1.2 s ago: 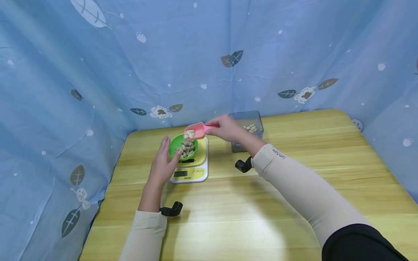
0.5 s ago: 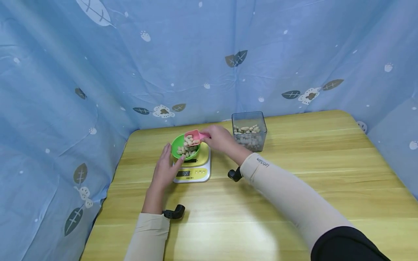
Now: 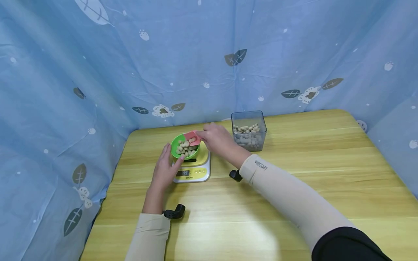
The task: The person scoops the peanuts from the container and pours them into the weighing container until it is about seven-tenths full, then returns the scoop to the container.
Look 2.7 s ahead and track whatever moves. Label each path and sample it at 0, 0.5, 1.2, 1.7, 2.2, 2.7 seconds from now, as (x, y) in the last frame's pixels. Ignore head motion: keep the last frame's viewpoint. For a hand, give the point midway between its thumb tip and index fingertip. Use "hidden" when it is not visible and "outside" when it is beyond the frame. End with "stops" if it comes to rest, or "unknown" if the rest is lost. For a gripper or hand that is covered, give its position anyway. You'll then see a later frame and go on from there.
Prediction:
pink plastic scoop: (193, 138) (197, 140) (199, 135) (204, 131) (238, 114) (253, 117)
right hand: (195, 136) (199, 137) (202, 133) (209, 130) (245, 115) (260, 118)

